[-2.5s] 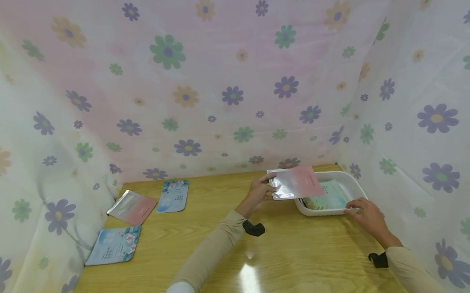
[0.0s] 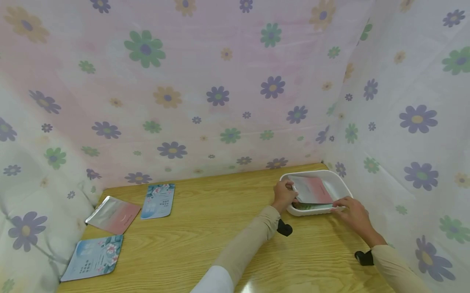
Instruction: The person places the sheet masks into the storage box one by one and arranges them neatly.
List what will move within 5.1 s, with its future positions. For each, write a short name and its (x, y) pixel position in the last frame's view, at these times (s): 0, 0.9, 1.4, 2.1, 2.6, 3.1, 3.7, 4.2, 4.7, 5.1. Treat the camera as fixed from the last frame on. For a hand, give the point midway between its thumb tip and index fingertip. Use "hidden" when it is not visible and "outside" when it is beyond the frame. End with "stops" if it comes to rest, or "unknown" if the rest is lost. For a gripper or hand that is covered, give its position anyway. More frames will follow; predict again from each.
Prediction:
left hand: (301, 190) (299, 190) (274, 197) (228, 203) (190, 209) (154, 216) (120, 226) (90, 241) (83, 246) (87, 249)

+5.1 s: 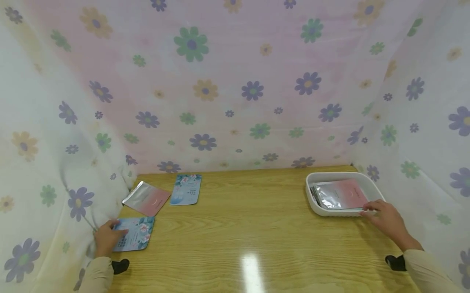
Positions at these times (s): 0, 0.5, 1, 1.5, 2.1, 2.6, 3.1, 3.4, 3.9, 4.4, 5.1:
blue floral sheet mask packet: (131, 234) (136, 233) (149, 227) (164, 219) (178, 213) (196, 207) (215, 207) (227, 206) (247, 205) (263, 202) (280, 194)
left hand: (125, 228) (129, 230) (138, 225) (152, 221) (167, 212) (183, 204) (203, 201) (215, 198) (234, 195) (250, 192) (267, 185)

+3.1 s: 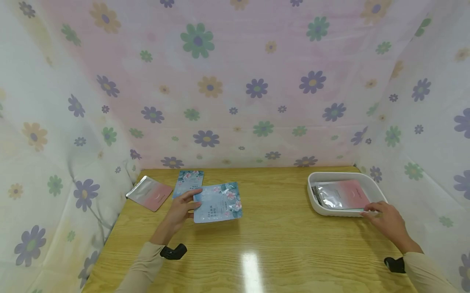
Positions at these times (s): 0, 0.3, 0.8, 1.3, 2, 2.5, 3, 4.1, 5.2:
blue floral sheet mask packet: (217, 203) (229, 202) (247, 201) (263, 199) (281, 192) (299, 189) (316, 189) (340, 192) (342, 196)
left hand: (205, 196) (217, 194) (235, 192) (251, 189) (269, 183) (289, 180) (305, 181) (334, 183) (335, 196)

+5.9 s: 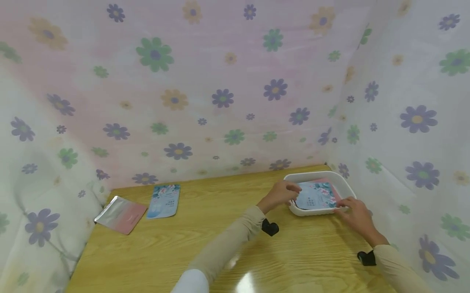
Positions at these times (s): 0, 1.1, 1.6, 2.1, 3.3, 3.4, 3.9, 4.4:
left hand: (306, 194) (243, 192) (215, 192) (185, 192) (152, 206) (152, 207) (160, 208) (164, 208)

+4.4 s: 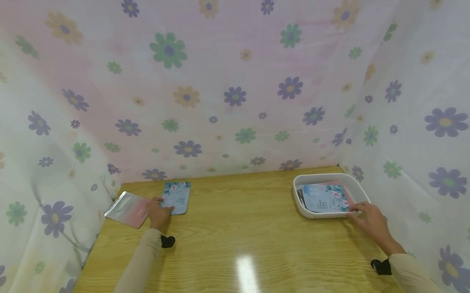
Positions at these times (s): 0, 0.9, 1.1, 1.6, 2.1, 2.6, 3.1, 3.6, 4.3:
blue floral sheet mask packet: (175, 198) (171, 196) (169, 192) (173, 189) (193, 182) (215, 181) (234, 187) (248, 187) (280, 192)
left hand: (172, 204) (165, 199) (165, 198) (168, 194) (184, 188) (202, 187) (220, 190) (237, 188) (270, 191)

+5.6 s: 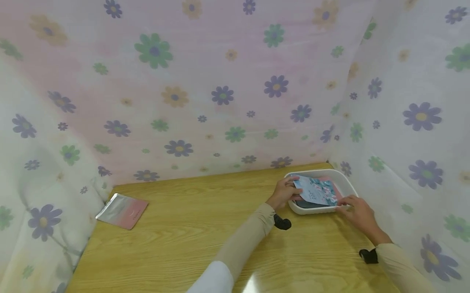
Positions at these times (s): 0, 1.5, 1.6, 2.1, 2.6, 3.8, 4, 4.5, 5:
left hand: (307, 184) (310, 195) (310, 196) (297, 199) (271, 199) (211, 197) (200, 198) (177, 201) (152, 208)

